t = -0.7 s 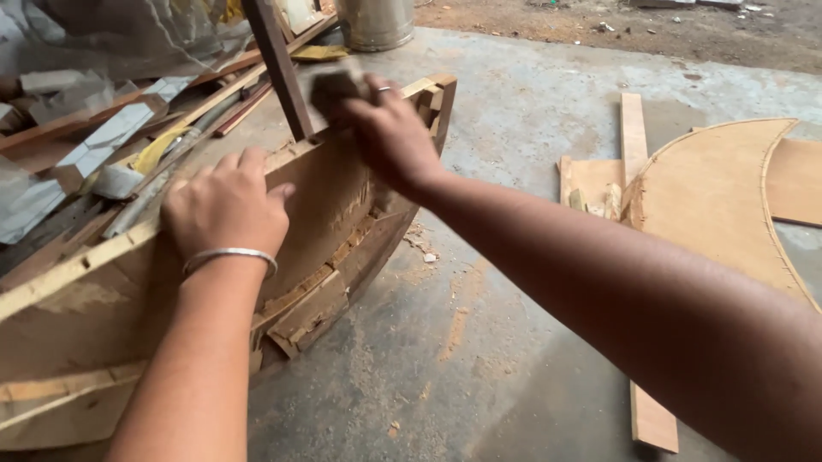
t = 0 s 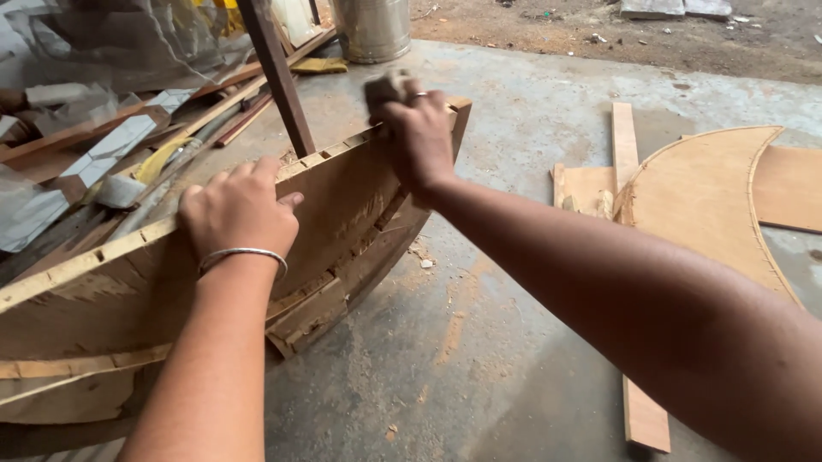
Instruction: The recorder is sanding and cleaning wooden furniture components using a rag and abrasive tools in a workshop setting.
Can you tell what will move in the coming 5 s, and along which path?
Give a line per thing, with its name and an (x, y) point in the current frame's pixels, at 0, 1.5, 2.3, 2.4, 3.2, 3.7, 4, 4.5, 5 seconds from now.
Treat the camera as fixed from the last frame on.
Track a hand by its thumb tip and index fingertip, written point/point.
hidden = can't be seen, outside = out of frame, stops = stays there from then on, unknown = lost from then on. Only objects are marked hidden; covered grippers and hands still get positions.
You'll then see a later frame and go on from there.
semicircular wooden panel: (302, 237) (192, 256) (180, 279) (175, 295) (149, 413) outside (198, 458) (191, 444) (191, 444)
crumpled beige rag: (389, 92) (205, 291) (124, 370) (122, 375) outside outside outside outside (252, 434)
left hand: (293, 198)/(273, 176) (75, 263)/(42, 247) (112, 298)/(44, 274) (103, 300)/(40, 285) outside outside outside outside outside/(194, 449)
right hand: (384, 131)/(376, 120) (247, 349)/(207, 342) (130, 460)/(84, 438) (144, 457)/(93, 437) outside outside outside outside outside

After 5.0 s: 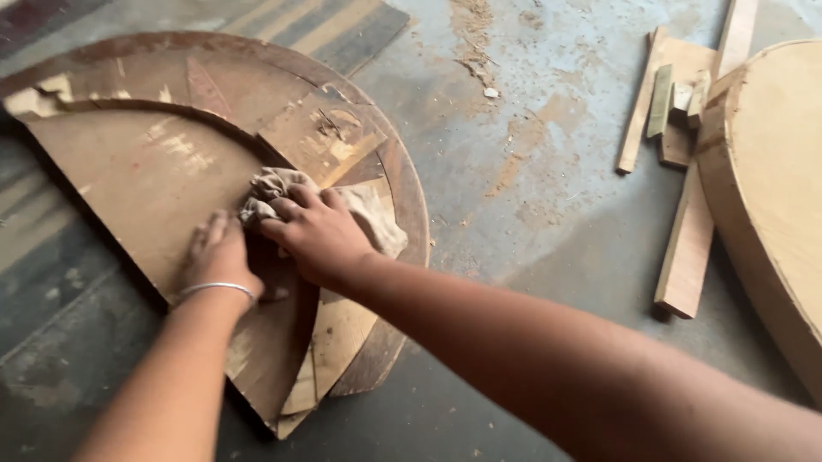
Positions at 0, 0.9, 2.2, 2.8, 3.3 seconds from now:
crumpled beige rag: (308, 203) (273, 192) (238, 144) (219, 118) (192, 110)
left hand: (275, 293)/(230, 210) (245, 275)/(199, 194) (284, 252)/(165, 185) (287, 251)/(172, 184) (277, 235)/(158, 172)
right hand: (282, 252)/(262, 227) (243, 250)/(215, 207) (229, 172)/(206, 135) (197, 156)/(170, 105) (169, 138)/(151, 112)

